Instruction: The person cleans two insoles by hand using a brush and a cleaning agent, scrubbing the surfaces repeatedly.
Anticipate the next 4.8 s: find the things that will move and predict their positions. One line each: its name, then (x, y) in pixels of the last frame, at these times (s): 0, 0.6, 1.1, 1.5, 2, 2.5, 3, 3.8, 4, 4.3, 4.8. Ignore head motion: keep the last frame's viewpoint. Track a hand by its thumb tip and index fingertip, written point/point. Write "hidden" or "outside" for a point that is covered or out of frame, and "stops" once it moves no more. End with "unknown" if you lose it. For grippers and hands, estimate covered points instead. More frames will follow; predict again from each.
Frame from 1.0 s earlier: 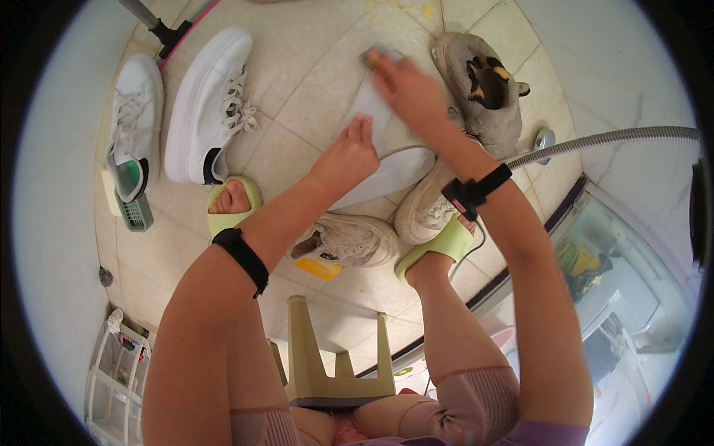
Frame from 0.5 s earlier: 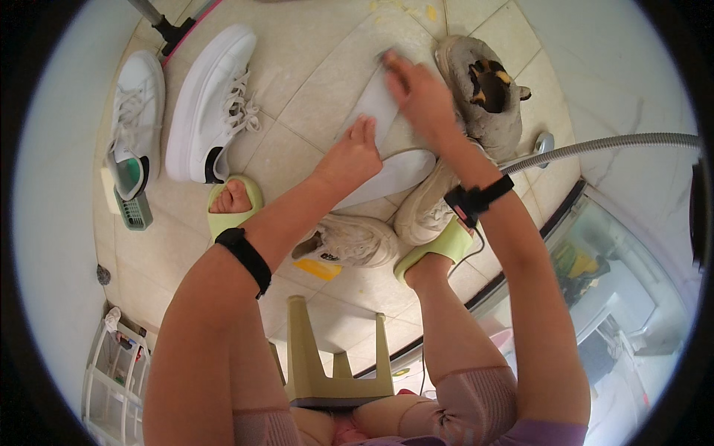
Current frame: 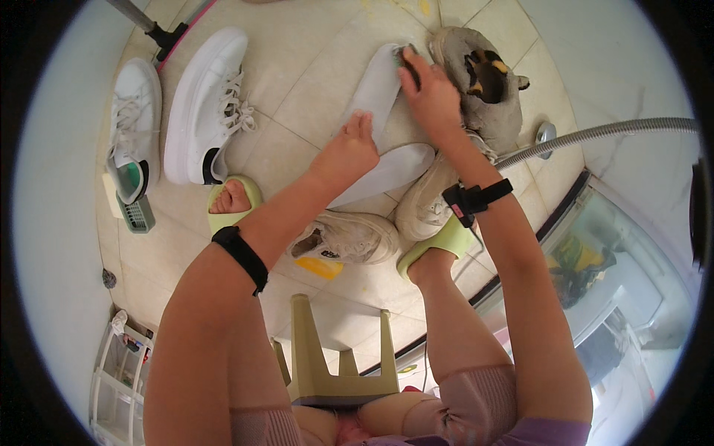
white insole: (371, 104) (373, 101) (354, 108) (323, 92) (337, 83) (329, 99) (338, 92) (332, 92) (331, 84) (328, 89) (338, 88)
scrub brush with brown handle: (409, 69) (403, 140) (382, 165) (397, 158) (339, 96) (358, 85) (387, 54) (362, 71) (324, 103) (343, 109) (385, 77)
left hand: (354, 144)/(360, 127) (351, 141)/(359, 128) (375, 62)/(372, 45) (272, 121)/(265, 119) (276, 153)/(294, 129) (288, 157)/(301, 127) (295, 144)/(308, 122) (298, 136)/(315, 108) stops
right hand: (388, 92)/(386, 70) (392, 145)/(395, 125) (375, 172)/(377, 146) (386, 166)/(389, 139) (326, 116)/(320, 87) (345, 100)/(339, 71) (364, 74)/(365, 48) (353, 86)/(352, 56) (342, 101)/(338, 72) (347, 114)/(345, 82) (358, 104)/(358, 75)

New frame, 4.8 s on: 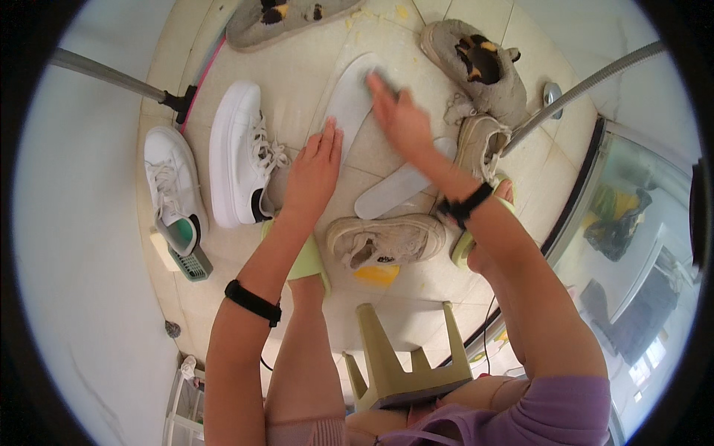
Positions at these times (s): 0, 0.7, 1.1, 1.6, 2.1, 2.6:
scrub brush with brown handle: (386, 87) (379, 61) (381, 61) (392, 55) (389, 63) (502, 116)
left hand: (325, 161)/(333, 132) (324, 164)/(334, 133) (324, 163)/(332, 133) (326, 164)/(335, 134) (324, 164)/(329, 134) (331, 131)/(320, 118)
right hand: (370, 117)/(362, 92) (357, 91)/(349, 66) (362, 87)/(357, 63) (372, 78)/(364, 52) (381, 72)/(382, 47) (485, 70)/(475, 93)

